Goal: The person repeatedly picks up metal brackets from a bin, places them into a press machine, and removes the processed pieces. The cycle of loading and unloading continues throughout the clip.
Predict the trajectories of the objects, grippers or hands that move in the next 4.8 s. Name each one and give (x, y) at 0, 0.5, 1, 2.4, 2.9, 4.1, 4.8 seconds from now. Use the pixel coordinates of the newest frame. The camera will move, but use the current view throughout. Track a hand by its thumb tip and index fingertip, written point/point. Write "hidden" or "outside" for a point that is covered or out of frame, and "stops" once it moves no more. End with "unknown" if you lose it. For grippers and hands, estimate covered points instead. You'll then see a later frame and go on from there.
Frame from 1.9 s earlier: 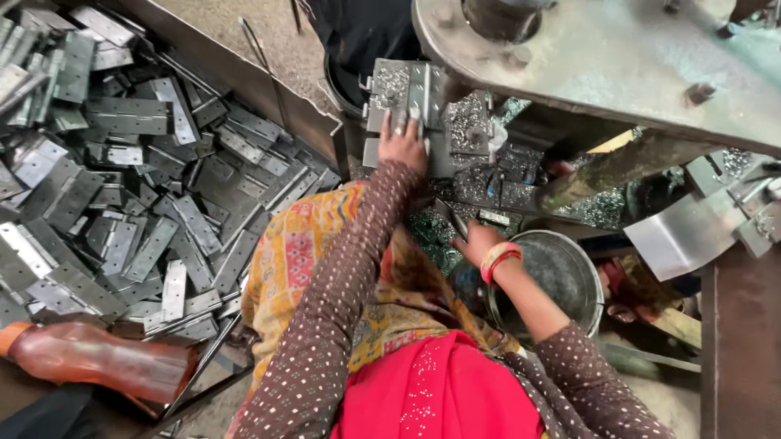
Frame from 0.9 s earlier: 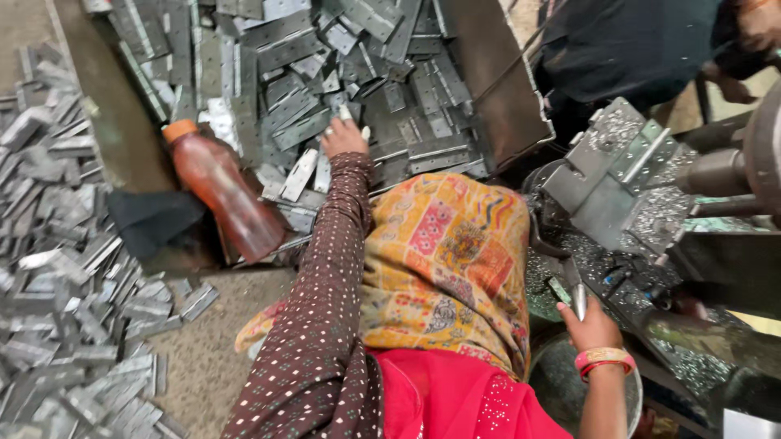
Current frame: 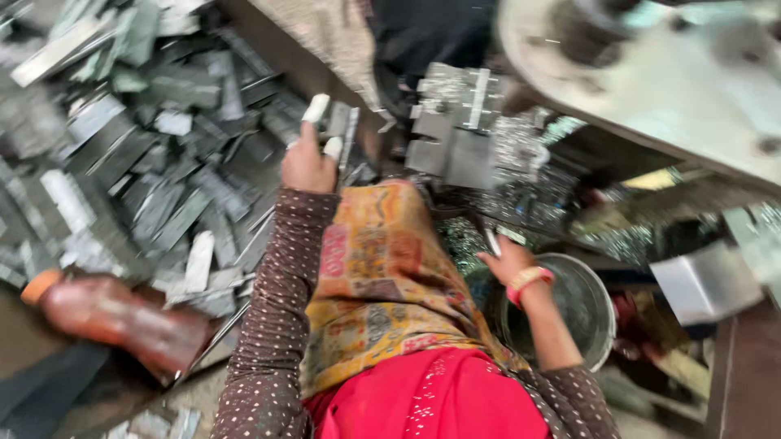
steel press lever handle: (489, 238) (485, 240) (473, 257) (473, 246) (477, 249) (473, 260) (500, 245)
steel hinge with holes: (340, 134) (468, 174) (471, 148) (464, 135) (471, 130) (474, 109) (494, 192)
left hand: (333, 147)/(314, 114) (473, 213)/(455, 200) (464, 186)/(458, 168) (464, 171)/(458, 160) (464, 170)/(457, 160) (466, 146)/(469, 137) (486, 208)/(483, 196)
right hand: (481, 253)/(499, 246) (476, 257)/(496, 252) (468, 277)/(480, 265) (474, 264)/(487, 258) (474, 268)/(484, 260) (469, 269)/(481, 264) (514, 229)/(529, 220)

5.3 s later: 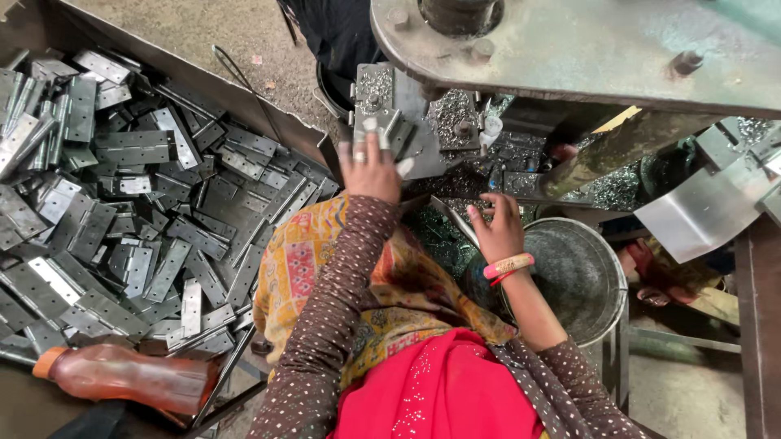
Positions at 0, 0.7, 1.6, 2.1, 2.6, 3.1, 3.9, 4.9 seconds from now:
steel press lever handle: (458, 222) (444, 244) (450, 230) (448, 230) (454, 229) (452, 236) (449, 234) (460, 239)
steel hinge with holes: (389, 134) (408, 146) (409, 127) (408, 111) (414, 98) (410, 103) (407, 92) (403, 95)
left hand: (392, 165)/(381, 157) (414, 176)/(406, 173) (414, 162)/(409, 158) (422, 157)/(414, 162) (418, 154)/(415, 157) (414, 144)/(409, 145) (410, 140)/(404, 145) (369, 152)/(366, 147)
right hand: (470, 210)/(484, 200) (448, 255)/(463, 245) (454, 253)/(471, 240) (451, 251)/(466, 240) (457, 258)/(469, 242) (452, 254)/(469, 250) (451, 251)/(466, 242) (450, 249)/(464, 234)

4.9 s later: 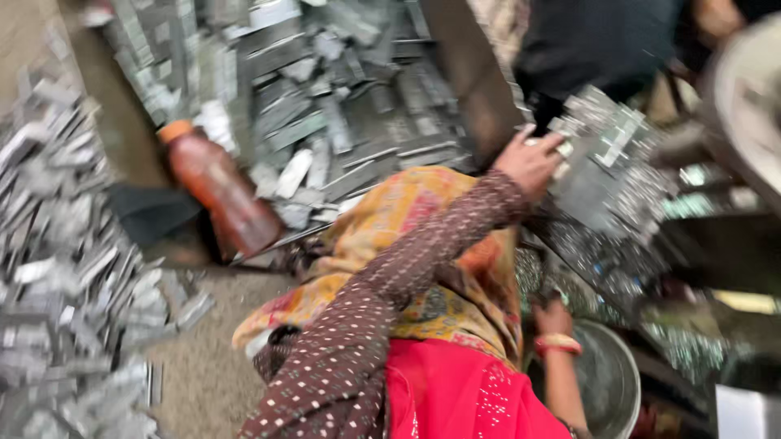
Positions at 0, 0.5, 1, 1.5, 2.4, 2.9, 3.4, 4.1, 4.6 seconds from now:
steel press lever handle: (542, 290) (565, 274) (559, 277) (552, 274) (526, 287) (523, 289) (536, 278) (522, 285) (559, 279)
steel hinge with holes: (297, 129) (301, 131) (315, 125) (565, 162) (585, 187) (592, 180) (606, 165) (616, 149) (590, 200)
left hand: (548, 166)/(549, 160) (292, 139)/(290, 140) (303, 132)/(301, 118) (541, 176)/(539, 147) (554, 212)/(560, 196) (579, 204)/(572, 195) (572, 203)/(563, 196) (578, 187)/(578, 183) (542, 245)/(558, 229)
right hand: (528, 292)/(547, 288) (549, 290)/(569, 299) (545, 291)/(561, 288) (539, 288)/(559, 294) (514, 301)/(529, 301) (522, 301)/(533, 302) (529, 297)/(545, 298) (522, 299)/(535, 301) (575, 278)/(593, 280)

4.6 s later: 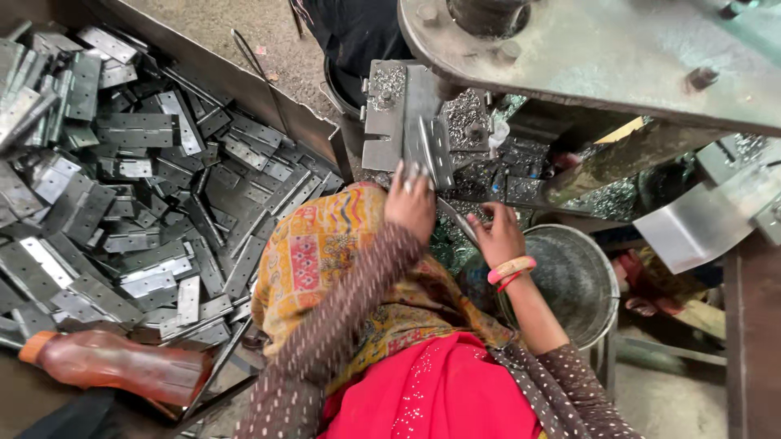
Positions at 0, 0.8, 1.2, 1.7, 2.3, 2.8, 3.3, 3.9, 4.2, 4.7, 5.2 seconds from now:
steel press lever handle: (461, 224) (459, 224) (461, 226) (450, 238) (450, 235) (454, 232) (466, 225) (473, 222) (471, 220) (474, 221) (467, 223)
steel hinge with holes: (428, 151) (394, 140) (425, 145) (422, 141) (419, 122) (424, 97) (427, 96) (428, 86) stops
steel hinge with holes: hidden hidden hidden hidden hidden hidden hidden hidden hidden (102, 295) (241, 192)
left hand: (426, 209)/(430, 186) (403, 165)/(396, 147) (439, 176)/(420, 167) (421, 181)/(413, 172) (425, 167)/(414, 163) (429, 163)/(422, 159) (427, 158)/(420, 160) (345, 175)/(337, 157) (165, 252)/(157, 250) (130, 292)/(117, 292) (237, 192)/(213, 172)
right hand: (471, 216)/(488, 206) (473, 217)/(487, 209) (472, 220)/(483, 214) (448, 260)/(467, 240) (457, 256)/(472, 243) (455, 255)/(467, 252) (460, 247)/(477, 234) (467, 237)/(485, 225) (464, 232)/(481, 216) (472, 240)/(488, 225) (461, 238)/(476, 223)

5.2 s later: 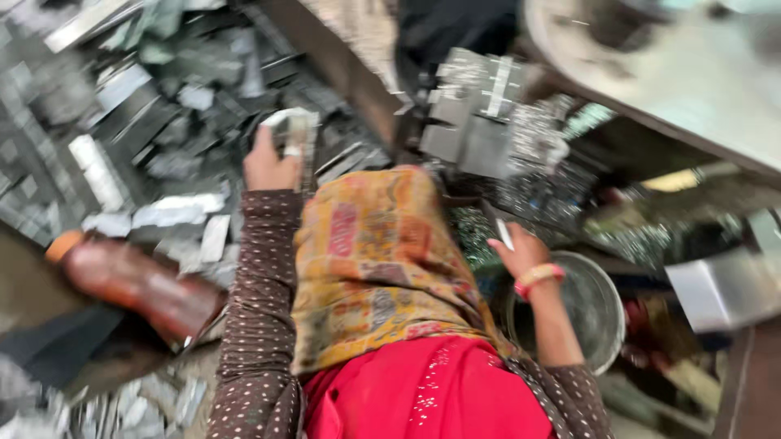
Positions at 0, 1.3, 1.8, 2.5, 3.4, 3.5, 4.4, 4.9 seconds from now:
steel press lever handle: (499, 228) (493, 228) (485, 243) (492, 232) (506, 238) (503, 236) (502, 232) (477, 255)
steel hinge with holes: (300, 144) (488, 132) (488, 139) (494, 102) (490, 179) (494, 180) (480, 140) (485, 146)
left hand: (297, 143)/(280, 118) (478, 170)/(468, 160) (476, 180)/(467, 176) (478, 154)/(478, 148) (487, 197)/(487, 177) (482, 198)/(486, 185) (475, 178)/(467, 156) (473, 186)/(466, 175)
right hand: (491, 241)/(508, 230) (486, 253)/(506, 248) (484, 263)/(502, 252) (488, 259)/(506, 252) (511, 228)/(523, 225) (513, 228)/(523, 225) (509, 229)/(519, 225) (477, 261)/(490, 258)

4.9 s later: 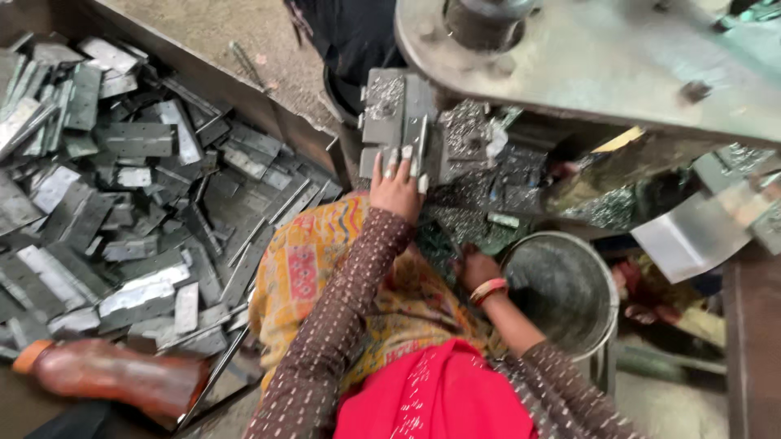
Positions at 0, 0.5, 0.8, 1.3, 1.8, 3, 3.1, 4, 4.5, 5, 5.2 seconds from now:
steel press lever handle: (451, 248) (453, 239) (451, 242) (453, 229) (457, 242) (473, 217) (470, 216) (460, 227) (455, 242) (461, 230) (455, 242)
steel hinge with holes: (421, 144) (423, 125) (421, 135) (424, 99) (416, 99) (425, 93) stops
steel hinge with holes: hidden hidden hidden hidden hidden (180, 244) (182, 246) (427, 159) (426, 142) stops
left hand: (423, 185)/(414, 175) (427, 157)/(418, 155) (424, 178)/(416, 171) (425, 168)/(419, 165) (425, 136)/(423, 133) (194, 257)/(195, 250) (202, 257)/(203, 250) (445, 192)/(419, 188) (426, 174)/(419, 171) (425, 187)/(418, 178) (427, 182)/(421, 174)
right hand: (453, 254)/(465, 248) (456, 255)/(471, 245) (457, 267)/(472, 253) (455, 261)/(470, 246) (463, 255)/(472, 248) (471, 240)/(492, 228) (468, 241)/(486, 223) (458, 250)/(475, 236) (456, 258)/(470, 252) (463, 248)/(476, 241) (458, 260)/(467, 248)

